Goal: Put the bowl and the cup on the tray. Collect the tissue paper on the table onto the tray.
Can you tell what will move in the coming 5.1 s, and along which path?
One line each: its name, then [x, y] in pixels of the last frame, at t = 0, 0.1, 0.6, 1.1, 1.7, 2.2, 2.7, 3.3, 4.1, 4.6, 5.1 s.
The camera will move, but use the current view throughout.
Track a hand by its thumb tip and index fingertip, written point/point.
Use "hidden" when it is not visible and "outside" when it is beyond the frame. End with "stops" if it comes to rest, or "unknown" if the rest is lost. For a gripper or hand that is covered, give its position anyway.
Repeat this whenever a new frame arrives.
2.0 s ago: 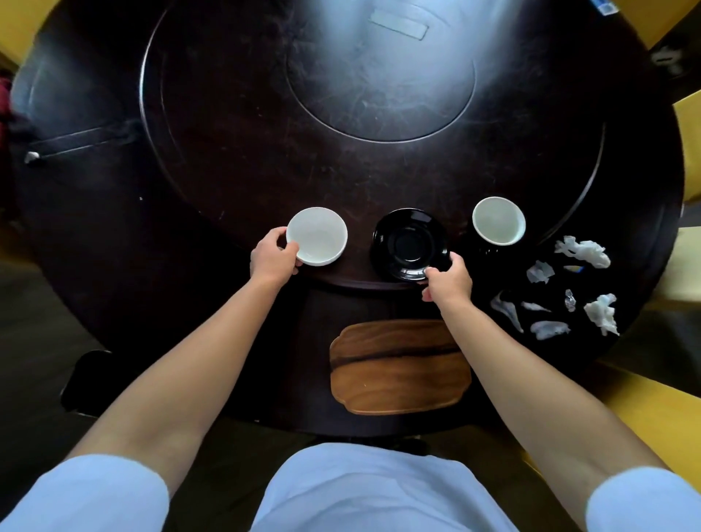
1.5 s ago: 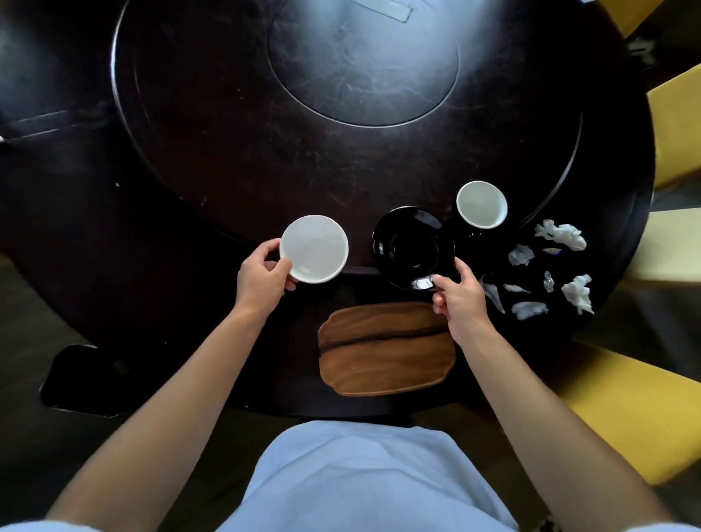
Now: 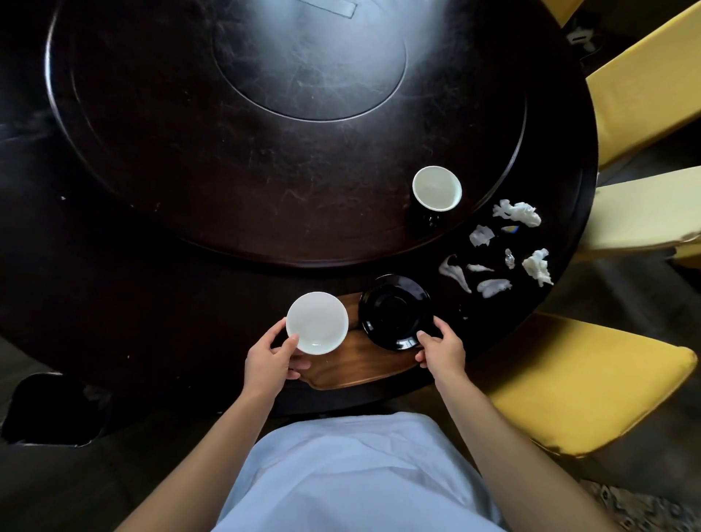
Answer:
black cup with white interior: [436, 192] [436, 192] [436, 192] [437, 191] [434, 188] [404, 274] [402, 299] [402, 311] [411, 313] stops
left hand: [295, 337]/[284, 320] [295, 337]/[284, 320] [280, 291]/[279, 284] [340, 206]/[331, 184] [329, 212]/[321, 188] [323, 212]/[316, 189] [329, 212]/[320, 190] [338, 211]/[327, 189] [455, 221]/[458, 199] [486, 237]/[488, 210] [478, 240]/[473, 234]
right hand: [421, 335]/[434, 318] [420, 335]/[433, 318] [447, 291]/[455, 283] [434, 218]/[434, 220] [436, 213]/[430, 221] [423, 302]/[419, 314] [410, 332]/[405, 340] [412, 342]/[407, 350] [523, 291]/[522, 276] [533, 271]/[548, 249] [533, 272]/[537, 257]

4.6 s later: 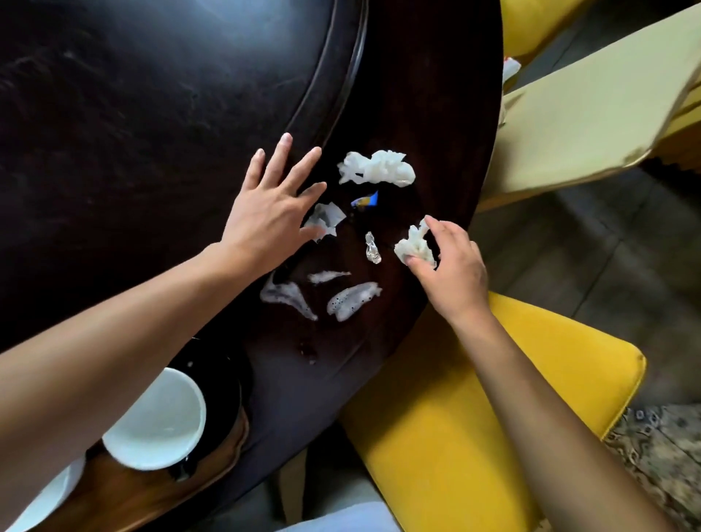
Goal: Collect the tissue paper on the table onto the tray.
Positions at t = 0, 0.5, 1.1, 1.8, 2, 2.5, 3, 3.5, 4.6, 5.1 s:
long crumpled white tissue: [377, 169] [377, 169] [377, 169] [378, 169] [380, 169] [422, 181] [422, 194] [421, 195] [366, 245] outside
crumpled white tissue wad: [415, 247] [413, 247] [424, 200] [404, 177] [403, 183] [444, 208] [444, 224] [433, 226] [376, 322] outside
small white paper scrap: [325, 219] [325, 222] [339, 202] [373, 206] [365, 203] [366, 226] [373, 259] [360, 241] [114, 345] outside
blue candy wrapper: [366, 201] [366, 201] [366, 201] [375, 198] [376, 204] [378, 220] [381, 258] hidden [111, 307] outside
left hand: [323, 227]/[319, 178] [320, 228]/[312, 219] [336, 196]/[331, 194] [365, 205]/[359, 206] [360, 203]/[361, 193] [366, 225]/[371, 220] [373, 257]/[373, 257] [355, 240]/[363, 234] [124, 325]/[77, 325] outside
right hand: [411, 258]/[430, 218] [413, 258]/[417, 232] [425, 206]/[429, 196] [392, 181]/[398, 166] [390, 184]/[402, 146] [431, 206]/[444, 201] [432, 224]/[451, 195] [424, 222]/[443, 195] [358, 314]/[385, 272] outside

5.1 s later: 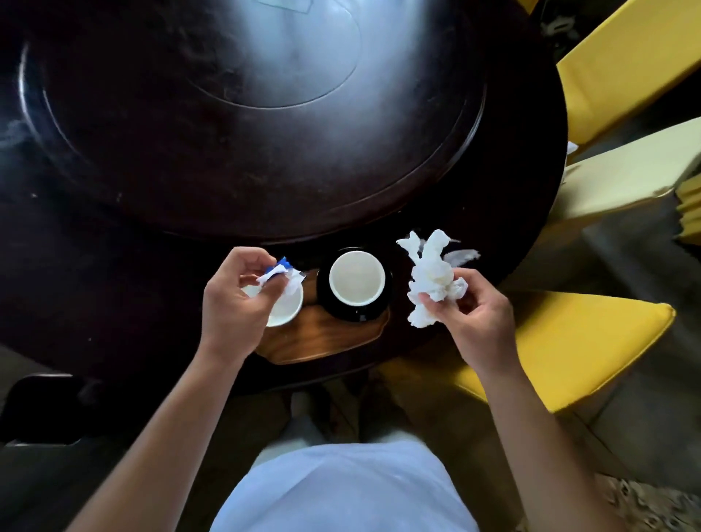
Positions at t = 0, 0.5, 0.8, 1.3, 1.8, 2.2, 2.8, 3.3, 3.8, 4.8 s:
long crumpled white tissue: [427, 257] [344, 328] [314, 332] [308, 317] [291, 313] [300, 313] [300, 311] [312, 309] [316, 313] [357, 278]
crumpled white tissue wad: [434, 296] [353, 357] [325, 361] [308, 348] [300, 343] [304, 343] [305, 342] [302, 340] [308, 341] [308, 341]
small white paper scrap: [285, 277] [259, 358] [264, 356] [266, 340] [274, 343] [273, 340] [273, 343] [284, 344] [277, 345] [277, 345]
blue candy wrapper: [279, 265] [254, 348] [260, 346] [265, 332] [270, 335] [269, 333] [270, 333] [288, 335] [271, 332] [271, 332]
left hand: [286, 275]/[276, 265] [260, 354]/[250, 349] [266, 350]/[257, 348] [267, 339]/[257, 336] [273, 341]/[265, 340] [273, 339]/[263, 335] [278, 342]/[264, 333] [278, 348]/[275, 335] [271, 351]/[256, 333] [265, 248]/[263, 237]
right hand: [424, 294]/[437, 277] [340, 354]/[363, 339] [313, 360]/[333, 348] [299, 341]/[324, 337] [293, 339]/[317, 331] [293, 342]/[319, 329] [303, 347]/[323, 328] [314, 333]/[329, 329] [320, 336]/[332, 336] [366, 300]/[384, 295]

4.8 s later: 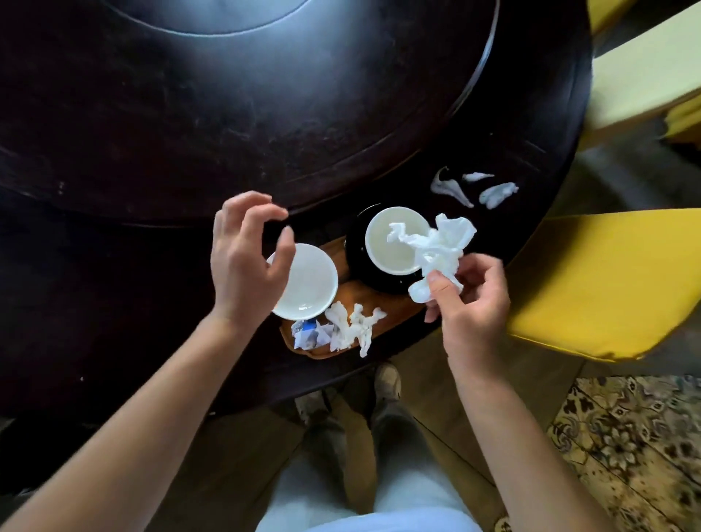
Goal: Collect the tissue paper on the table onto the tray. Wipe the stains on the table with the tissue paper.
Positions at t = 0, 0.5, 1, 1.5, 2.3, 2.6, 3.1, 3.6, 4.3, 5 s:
long crumpled white tissue: [438, 248] [563, 171] [525, 183] [511, 116] [505, 181] [463, 200] [493, 160] [457, 171] [505, 152] [471, 170]
left hand: [285, 228]/[278, 214] [413, 120]/[408, 91] [412, 114]/[405, 87] [413, 113]/[406, 85] [413, 112]/[407, 84] stops
right hand: [434, 272]/[457, 261] [571, 191]/[577, 178] [521, 195]/[534, 185] [522, 122]/[516, 116] [514, 185]/[507, 178] [486, 210]/[475, 198] [513, 161]/[506, 160] [473, 169]/[463, 157] [519, 155]/[516, 150] [488, 174]/[487, 171]

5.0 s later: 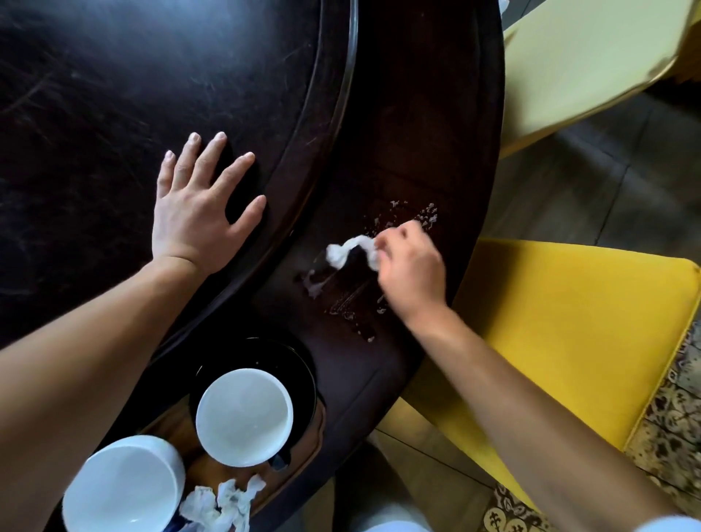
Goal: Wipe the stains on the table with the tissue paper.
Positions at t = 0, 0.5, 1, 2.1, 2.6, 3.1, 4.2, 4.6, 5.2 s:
long crumpled white tissue: [356, 251] [358, 258] [419, 187] [408, 198] [431, 194] [391, 242] [361, 272] [437, 170] [419, 221]
right hand: [378, 254]/[377, 249] [380, 277]/[377, 269] [442, 193]/[439, 185] [421, 215]/[419, 198] [448, 199]/[444, 178] [409, 248]/[405, 237] [377, 273]/[376, 270] [458, 159]/[453, 166] [421, 225]/[420, 205]

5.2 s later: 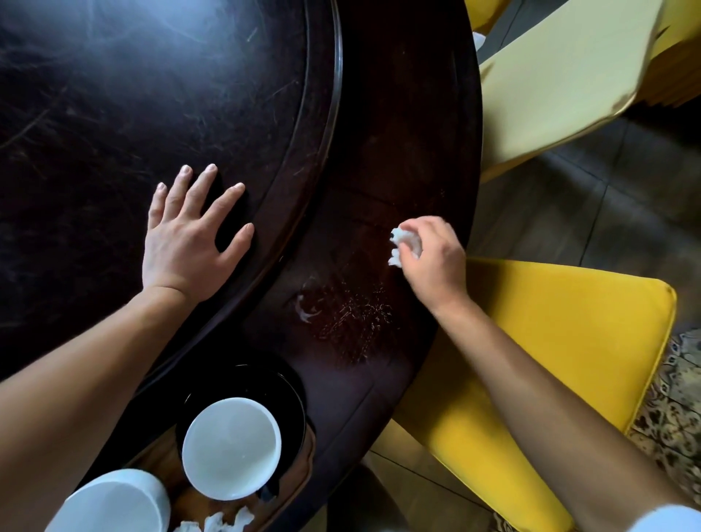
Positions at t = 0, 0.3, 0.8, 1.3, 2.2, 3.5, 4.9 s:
long crumpled white tissue: [404, 245] [407, 252] [450, 188] [408, 235] [406, 241] [382, 311] [329, 352]
right hand: [406, 248]/[405, 229] [415, 259]/[407, 231] [458, 196]/[452, 174] [421, 253]/[409, 227] [413, 257]/[413, 230] [394, 329]/[387, 302] [352, 346]/[326, 346]

